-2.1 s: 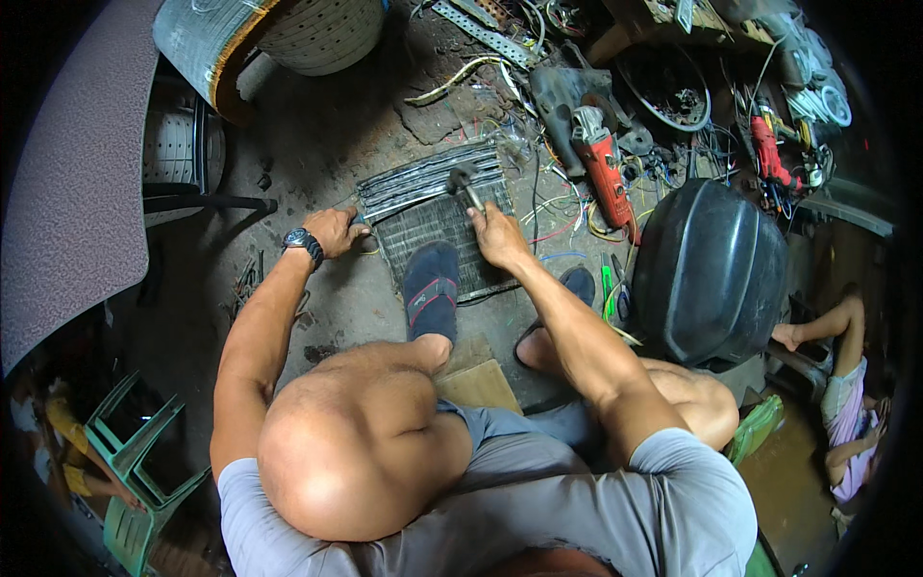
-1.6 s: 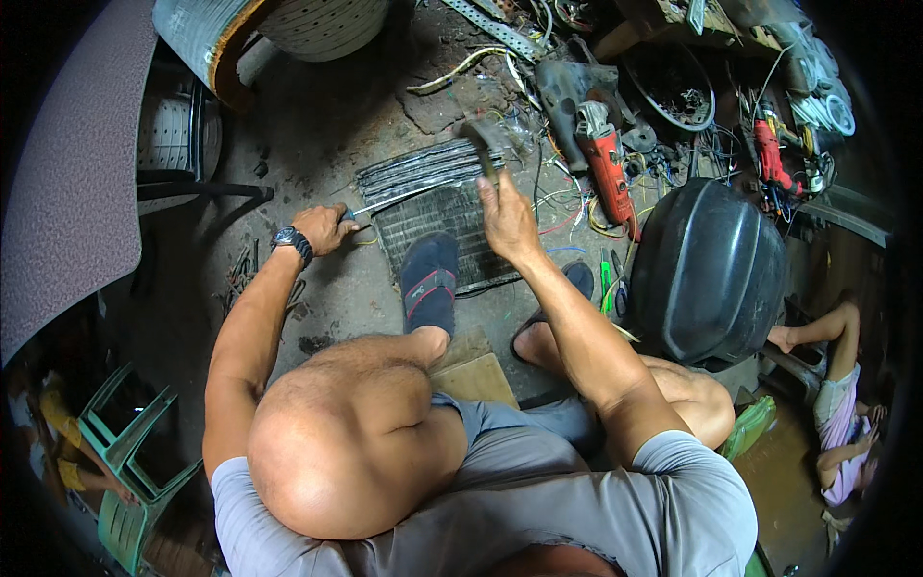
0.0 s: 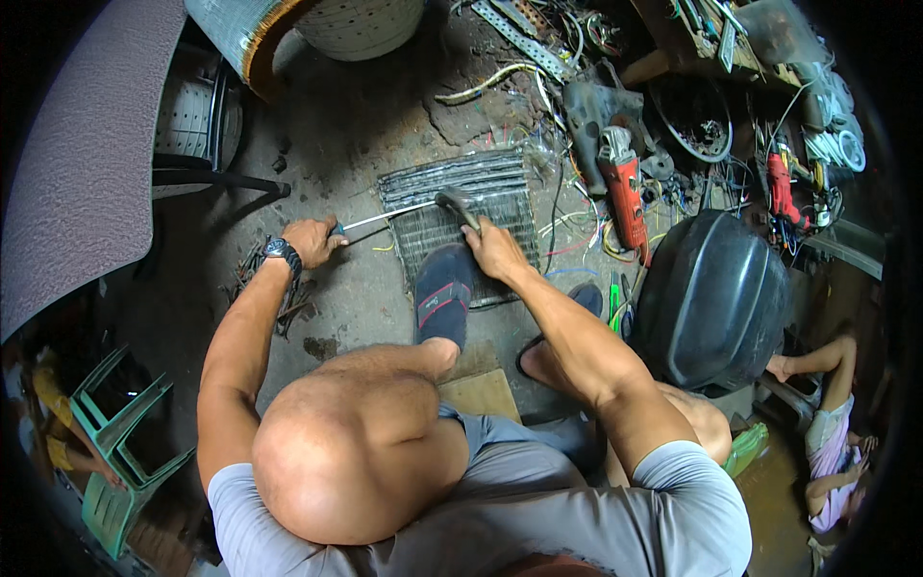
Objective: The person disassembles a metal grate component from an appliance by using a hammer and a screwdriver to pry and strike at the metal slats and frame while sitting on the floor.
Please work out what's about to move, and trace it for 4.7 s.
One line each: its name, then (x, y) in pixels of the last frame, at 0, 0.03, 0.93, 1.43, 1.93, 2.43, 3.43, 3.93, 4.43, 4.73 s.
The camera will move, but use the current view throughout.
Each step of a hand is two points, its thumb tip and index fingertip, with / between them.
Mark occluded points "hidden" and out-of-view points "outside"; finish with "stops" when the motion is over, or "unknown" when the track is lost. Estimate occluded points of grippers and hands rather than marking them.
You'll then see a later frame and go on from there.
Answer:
claw hammer: (464, 215) (465, 203) (428, 189) (430, 224) (407, 206) (403, 202) (430, 214) (581, 239) (524, 227) (524, 227)
long screwdriver with blue handle: (376, 218) (380, 219) (365, 225) (360, 225) (350, 230) (343, 233) (339, 230) (314, 233) (329, 238) (342, 242)
green utility knife: (614, 304) (614, 304) (614, 304) (614, 304) (614, 304) (614, 304) (614, 304) (614, 304) (617, 285) (608, 248)
left hand: (343, 242)/(327, 234) (342, 243)/(325, 235) (331, 247)/(316, 240) (328, 247)/(313, 240) (317, 252)/(304, 244) (316, 253)/(303, 247) (303, 252)/(292, 245) (331, 270)/(320, 274) (344, 274)/(333, 279) (357, 278)/(345, 282)
right hand: (470, 217)/(480, 212) (464, 218)/(477, 217) (438, 213)/(455, 215) (444, 221)/(459, 218) (428, 216)/(446, 219) (424, 221)/(438, 214) (452, 232)/(474, 230) (580, 257)/(590, 250) (608, 293)/(625, 285) (607, 261)/(620, 249)

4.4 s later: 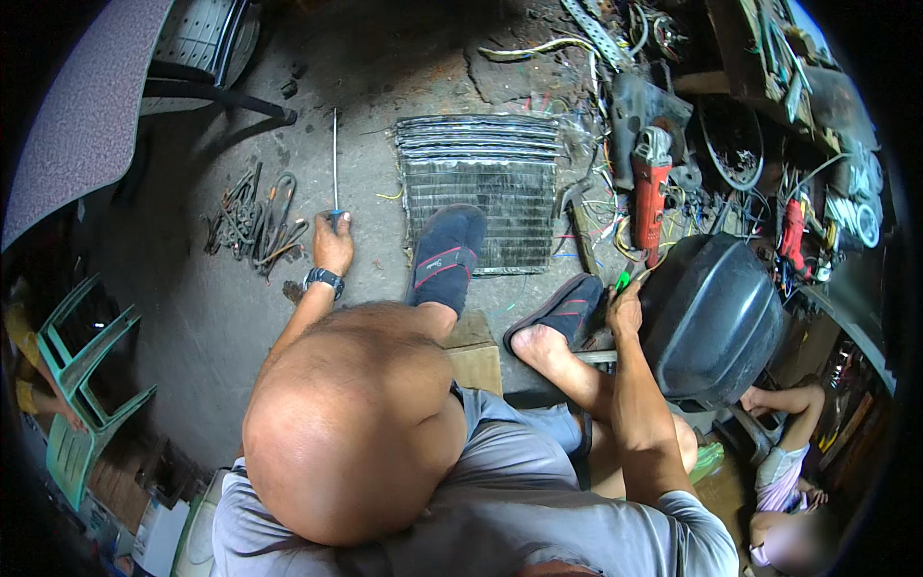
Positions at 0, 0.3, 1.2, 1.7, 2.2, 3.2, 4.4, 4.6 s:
claw hammer: (581, 228) (581, 228) (581, 228) (581, 228) (581, 228) hidden (574, 209) (517, 195)
long screwdriver with blue handle: (335, 173) (347, 179) (364, 178) (363, 178) (359, 180) (368, 185) (355, 166) (351, 167)
green utility knife: (623, 281) (628, 245) (432, 160) (435, 159) (438, 159) (487, 145) (606, 216) (606, 216)
left hand: (344, 214)/(330, 218) (357, 221)/(342, 223) (375, 219)/(362, 217) (373, 221)/(360, 219) (368, 222)/(355, 220) (353, 227)/(342, 218) (314, 182)/(314, 171) (308, 182)/(310, 172)
right hand: (610, 286)/(628, 282) (620, 256)/(635, 248) (453, 163)/(447, 160) (458, 163)/(446, 159) (462, 160)/(448, 156) (495, 159)/(504, 148) (576, 210)/(590, 209) (529, 206)/(537, 199)

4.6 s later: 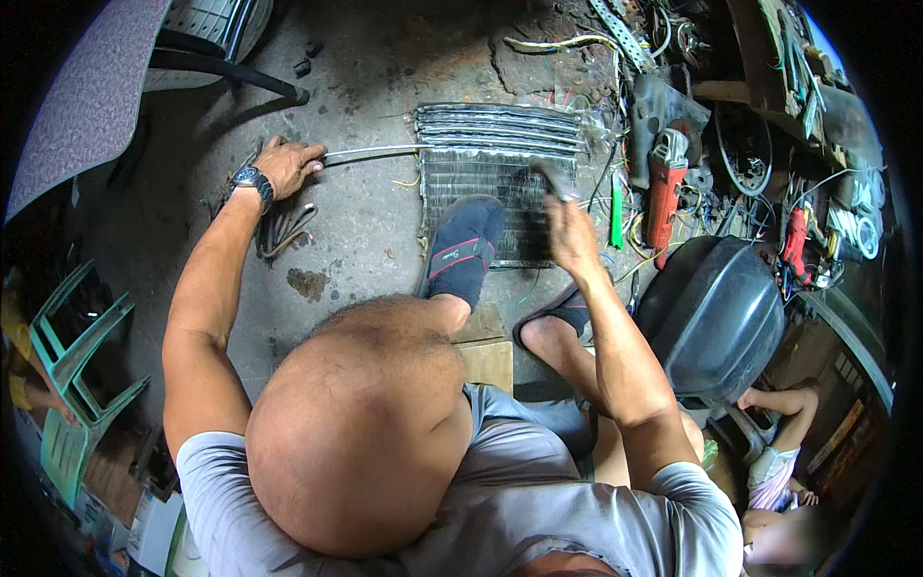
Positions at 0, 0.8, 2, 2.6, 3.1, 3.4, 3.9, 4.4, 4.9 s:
claw hammer: (557, 189) (455, 132) (588, 258) (631, 211) (653, 187) (622, 176) (606, 192) (581, 170) (597, 187)
long screwdriver with blue handle: (363, 150) (364, 149) (509, 161) (509, 160) (503, 155) (498, 155) (509, 154) (474, 152) (471, 156)
left hand: (318, 163)/(320, 153) (319, 158)/(322, 147) (468, 168)/(467, 154) (471, 167)/(463, 157) (467, 165)/(460, 155) (464, 162)/(456, 153) (465, 164)/(458, 154) (436, 165)/(431, 154) (427, 164)/(422, 153)
right hand: (549, 199)/(556, 193) (452, 152)/(466, 146) (572, 255)/(578, 249) (607, 216)/(610, 214) (618, 188)/(618, 189) (593, 185)/(599, 187) (581, 192)/(592, 190) (564, 181)/(575, 181) (552, 188)/(565, 183)

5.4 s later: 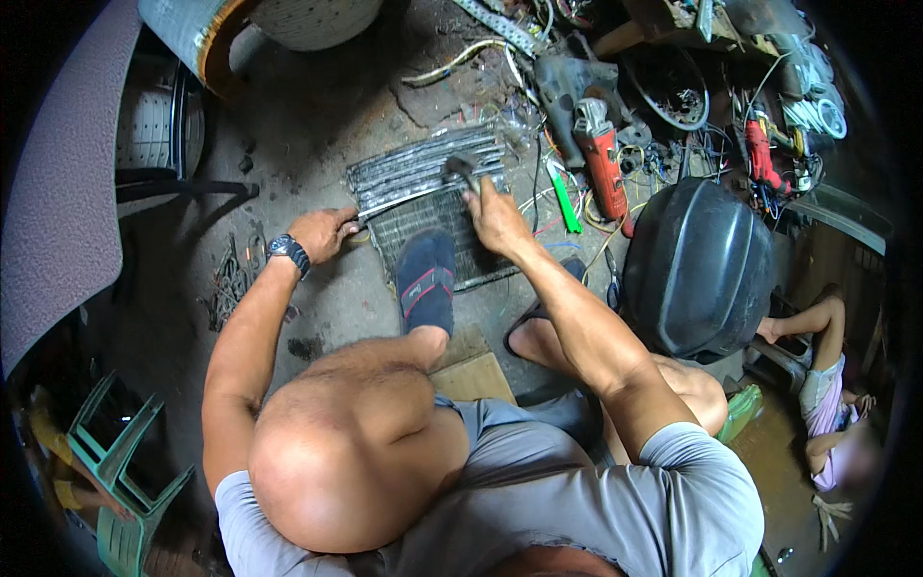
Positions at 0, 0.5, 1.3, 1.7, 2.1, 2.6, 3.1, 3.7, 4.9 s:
claw hammer: (469, 182) (472, 169) (446, 201) (433, 191) (419, 194) (403, 181) (403, 197) (399, 197) (536, 249)
long screwdriver with blue handle: (392, 203) (376, 213) (372, 211) (359, 217) (346, 223) (335, 229) (333, 228) (330, 228) (438, 210)
left hand: (353, 227)/(352, 217) (341, 231)/(339, 223) (330, 235)/(328, 223) (319, 238)/(318, 227) (310, 248)/(309, 237) (302, 251)/(300, 241) (297, 259)/(297, 247) (291, 258)/(291, 246) (401, 239)/(401, 222)
right hand: (470, 197)/(483, 188) (458, 197)/(471, 183) (446, 206)/(458, 197) (433, 206)/(447, 198) (422, 211)/(436, 202) (412, 207)/(422, 190) (403, 208)/(417, 198) (397, 206)/(412, 198) (531, 252)/(539, 255)

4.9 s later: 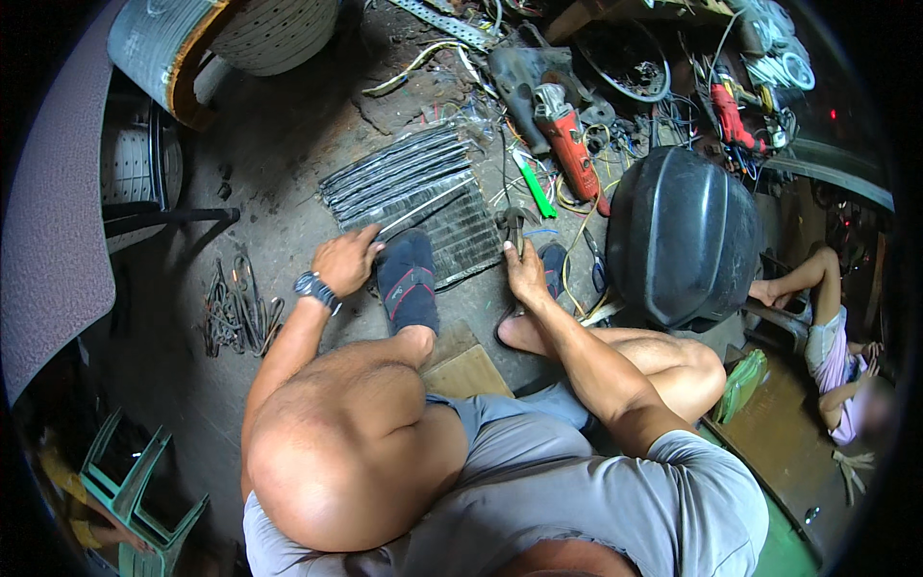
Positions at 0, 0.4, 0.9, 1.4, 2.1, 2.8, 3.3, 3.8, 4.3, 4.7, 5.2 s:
claw hammer: (515, 241) (518, 239) (520, 158) (494, 195) (483, 198) (473, 200) (468, 175) (464, 199) (439, 200) (432, 189) (437, 208)
long screwdriver with blue handle: (412, 213) (420, 198) (418, 200) (424, 196) (414, 201) (399, 205) (378, 221) (383, 219) (363, 225) (354, 232) (356, 231)
left hand: (379, 245)/(378, 229) (391, 226)/(388, 212) (385, 224)/(376, 218) (389, 220)/(380, 215) (378, 230)/(371, 223) (361, 234)/(360, 224) (344, 248)/(341, 236) (343, 250)/(342, 237) (332, 251)/(330, 241) (322, 259)/(321, 249) (319, 261)/(320, 250)
right hand: (509, 244)/(519, 247) (511, 240)/(519, 245) (512, 175)/(513, 176) (492, 196)/(501, 195) (479, 202)/(491, 199) (467, 208)/(477, 200) (456, 201)/(466, 190) (452, 214)/(463, 206) (443, 214)/(453, 206) (433, 215)/(445, 205) (429, 225)/(439, 209)

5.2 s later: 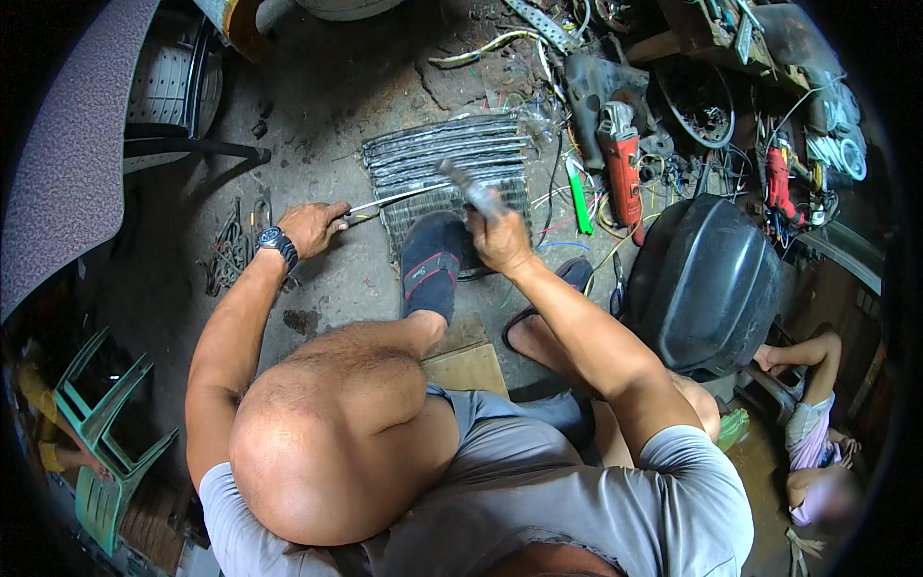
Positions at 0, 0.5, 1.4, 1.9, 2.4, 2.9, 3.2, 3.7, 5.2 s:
claw hammer: (477, 195) (454, 188) (443, 183) (427, 190) (406, 179) (408, 188) (406, 200) (399, 201) hidden
long screwdriver with blue handle: (387, 199) (372, 202) (358, 209) (345, 209) (336, 215) (339, 209) (334, 210) (331, 211) (188, 298)
left hand: (341, 222)/(344, 211) (329, 223)/(330, 211) (315, 235)/(317, 218) (304, 236)/(306, 224) (300, 237)/(302, 226) (296, 230)/(300, 218) (296, 233)/(300, 220) (290, 229)/(294, 216) (200, 375)/(186, 359)
right hand: (465, 211)/(478, 196) (453, 203)/(469, 195) (441, 203)/(452, 189) (428, 205)/(440, 191) (416, 202)/(432, 190) (410, 200)/(424, 187) (411, 207)/(427, 197) (402, 206)/(417, 193) (580, 286)/(585, 281)

